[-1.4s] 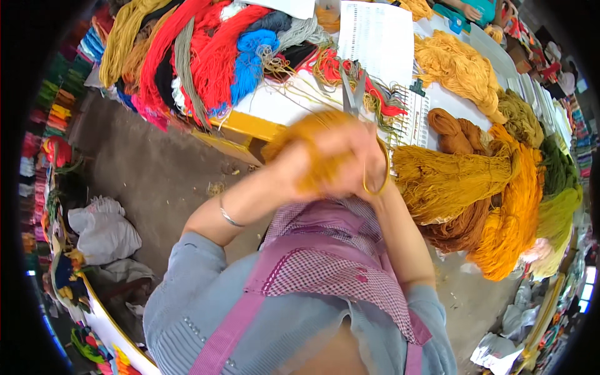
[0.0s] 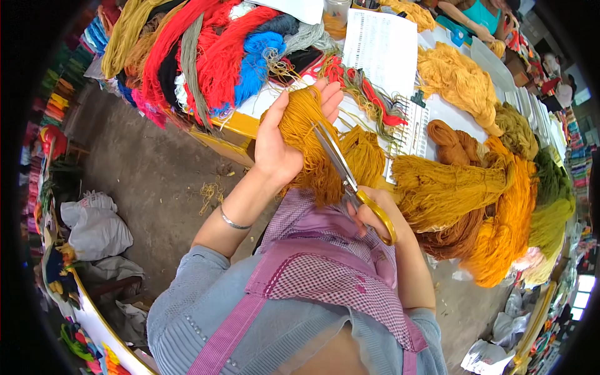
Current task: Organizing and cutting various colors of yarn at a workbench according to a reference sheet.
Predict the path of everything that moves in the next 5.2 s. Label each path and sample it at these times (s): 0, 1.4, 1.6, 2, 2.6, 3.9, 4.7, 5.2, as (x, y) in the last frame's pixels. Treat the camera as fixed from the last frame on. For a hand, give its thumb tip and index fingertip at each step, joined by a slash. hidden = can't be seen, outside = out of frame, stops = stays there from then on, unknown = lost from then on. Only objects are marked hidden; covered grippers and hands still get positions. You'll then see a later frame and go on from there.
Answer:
gold-handled scissors: (353, 189) (334, 193) (331, 195) (338, 183) (350, 174) (348, 167) (455, 121) (454, 118)
golden-brown yarn skein: (311, 141) hidden (267, 129) (282, 138) (223, 128) (230, 118) (231, 179) (304, 156)
olive-mustard yarn skein: (450, 189) (450, 189) (450, 189) (450, 189) (450, 189) (450, 189) (450, 189) (473, 183)
right hand: (355, 209)/(358, 215) (337, 212)/(329, 218) (338, 216)/(326, 224) (336, 203)/(344, 217) (353, 189)/(346, 200) (342, 186)/(356, 196) (456, 127)/(464, 123) (414, 193)/(425, 191)

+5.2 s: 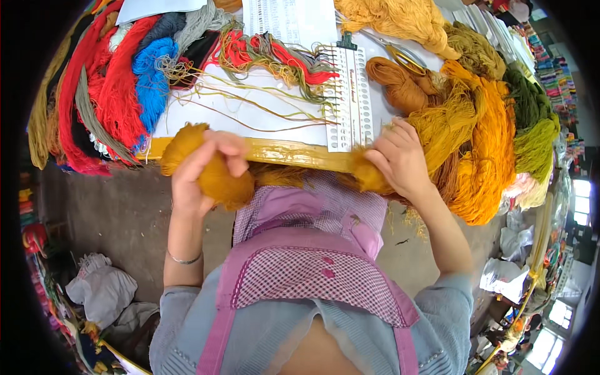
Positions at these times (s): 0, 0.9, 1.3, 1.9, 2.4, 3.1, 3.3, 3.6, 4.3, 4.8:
golden-brown yarn skein: (216, 173) (270, 155) (265, 156) (264, 157) (241, 173) (273, 156) (274, 155) (266, 139) (271, 139) (179, 137)
olive-mustard yarn skein: (436, 131) (435, 144) stops
white perforated yarn sample card: (347, 97) (347, 97) (347, 97) (347, 97) (347, 97) (347, 97) (351, 91) (337, 88) (337, 90) (339, 85)
mustard yarn strand: hidden hidden (314, 144) (318, 148) (326, 182) (338, 147) (336, 146) (321, 138) (282, 118) (251, 104)
left hand: (202, 142)/(227, 149) (301, 132)/(329, 118) (298, 144)/(319, 136) (306, 151)/(320, 141) (202, 122)/(234, 97) (325, 139)/(333, 136) (323, 138)/(326, 131) (318, 126)/(324, 122) (321, 136)/(324, 137) (150, 85)/(175, 67)
right hand: (366, 155)/(379, 148) (317, 145)/(313, 144) (323, 148)/(317, 153) (325, 149)/(323, 150) (457, 154)/(453, 160) (344, 137)/(346, 134) (341, 140)/(343, 137) (326, 141)/(335, 128) (319, 144)/(341, 116) (307, 139)/(319, 116)

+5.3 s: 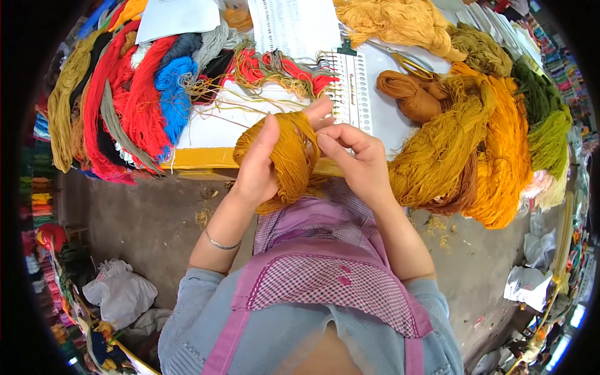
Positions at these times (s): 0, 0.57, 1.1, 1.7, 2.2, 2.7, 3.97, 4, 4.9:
golden-brown yarn skein: (286, 155) (255, 155) (264, 153) (256, 162) (289, 152) (292, 149) (211, 161) (207, 162) (287, 175)
white perforated yarn sample card: (347, 92) (347, 92) (347, 92) (347, 92) (347, 92) (348, 95) (340, 94) (342, 93) (327, 101)
mustard yarn strand: (316, 134) (384, 128) (359, 157) (352, 146) (348, 140) hidden (261, 115) (261, 116) hidden
left hand: (266, 110)/(323, 102) (233, 98)/(238, 105) (311, 145)/(323, 110) (250, 100)/(261, 107) (333, 132)/(339, 143) (340, 133)/(346, 128) (194, 89)/(202, 90) (182, 89)/(190, 89) (253, 169)/(256, 161)
right hand: (324, 141)/(318, 139) (472, 155)/(467, 154) (407, 157)/(412, 155) (583, 217)/(583, 220) (362, 139)/(362, 138) (348, 144)/(355, 135) (342, 143)/(352, 124) (343, 143)/(352, 125) (309, 107)/(293, 114)

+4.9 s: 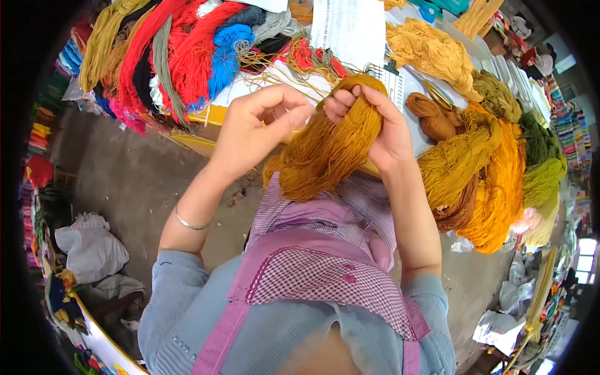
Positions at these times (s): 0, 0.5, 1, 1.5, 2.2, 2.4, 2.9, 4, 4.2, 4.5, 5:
golden-brown yarn skein: (333, 141) (349, 146) (327, 149) (340, 150) (356, 209) (353, 140) (318, 163) (425, 154) (477, 136) (445, 160) (469, 108)
knotted bright orange yarn skein: (499, 187) (499, 187) (499, 187) (499, 187) (499, 187) (499, 187) (499, 187) (499, 187) (499, 187) (499, 187) (489, 177)
left hand: (310, 123)/(314, 117) (320, 171)/(310, 164) (310, 152)/(307, 150) (251, 179)/(255, 177) (372, 228)/(383, 240) (392, 127)/(419, 138) (334, 179)/(331, 133) (441, 118)/(453, 107) (516, 94)/(514, 82) (476, 149)/(487, 123) (468, 150)/(483, 129)
right hand: (368, 89)/(354, 91) (379, 106)/(365, 113) (357, 112)/(341, 109) (406, 107)/(402, 118) (385, 216)/(363, 176) (352, 192)/(323, 158) (337, 155)/(327, 123) (426, 205)/(418, 195) (453, 193)/(454, 185) (497, 171)/(508, 169) (514, 141)/(518, 133)

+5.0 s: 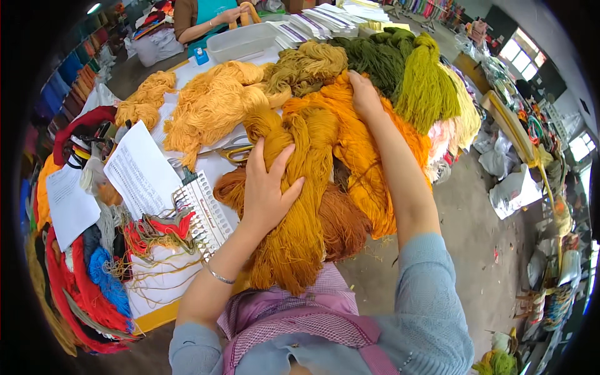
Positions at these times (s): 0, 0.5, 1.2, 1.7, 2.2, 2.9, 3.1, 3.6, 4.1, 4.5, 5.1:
knotted bright orange yarn skein: (366, 141) (369, 129) (432, 192) (254, 232) (248, 236) (259, 238) (261, 241) (286, 220) (295, 177) (287, 184) (309, 166)
orange yarn strand: hidden hidden hidden hidden hidden (279, 238) (287, 247) (341, 248) (404, 260) (388, 262) (286, 268)
left hand: (299, 180)/(291, 146) (299, 178)/(289, 146) (329, 223)/(322, 176) (210, 229)/(235, 208) (195, 234)/(233, 208) (213, 239)/(235, 210) (215, 239)/(236, 210) (249, 204)/(273, 178) (232, 132)/(235, 123) (245, 170)/(219, 154) (277, 261)/(299, 258)
right hand: (356, 86)/(353, 74) (375, 84)/(385, 73) (478, 151)/(459, 123) (271, 237)/(271, 232) (279, 231)/(270, 243) (291, 238)/(286, 244) (300, 236)/(290, 242) (361, 274)/(358, 278) (449, 295)/(450, 298) (398, 256)/(393, 259) (288, 273)/(281, 269)

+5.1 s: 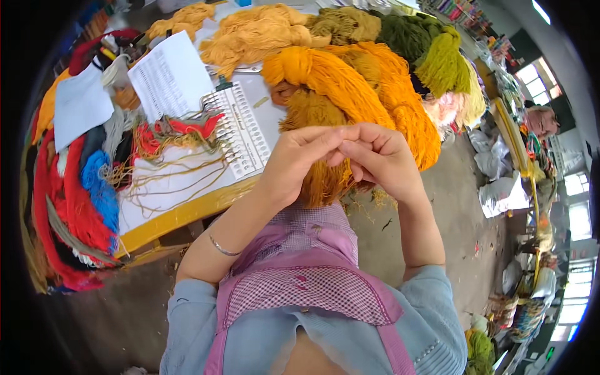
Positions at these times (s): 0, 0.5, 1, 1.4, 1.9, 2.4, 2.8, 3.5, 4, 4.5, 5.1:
orange yarn strand: (339, 142) (317, 135) (324, 153) (237, 179) (241, 172) (231, 169) (230, 164) (176, 186) (164, 191) stops
orange yarn strand: hidden hidden hidden hidden hidden hidden hidden (173, 210) (235, 177) (247, 165) (246, 164)
left hand: (335, 131)/(350, 139) (225, 130)/(244, 123) (78, 281)/(71, 275) (196, 185)/(205, 186) (229, 172)/(236, 169) (210, 171)/(216, 169) (217, 163)/(217, 166) (125, 181)/(132, 194) (124, 194)/(131, 194) (224, 170)/(234, 165) (239, 167)/(247, 163)
right hand: (344, 144)/(333, 143) (365, 144)/(365, 148) (506, 107)/(495, 111) (261, 160)/(258, 157) (243, 173)/(246, 163) (245, 180)/(249, 164) (245, 177)/(252, 143) (184, 211)/(186, 208) (404, 113)/(400, 118) (271, 150)/(270, 145) (253, 167)/(254, 162)

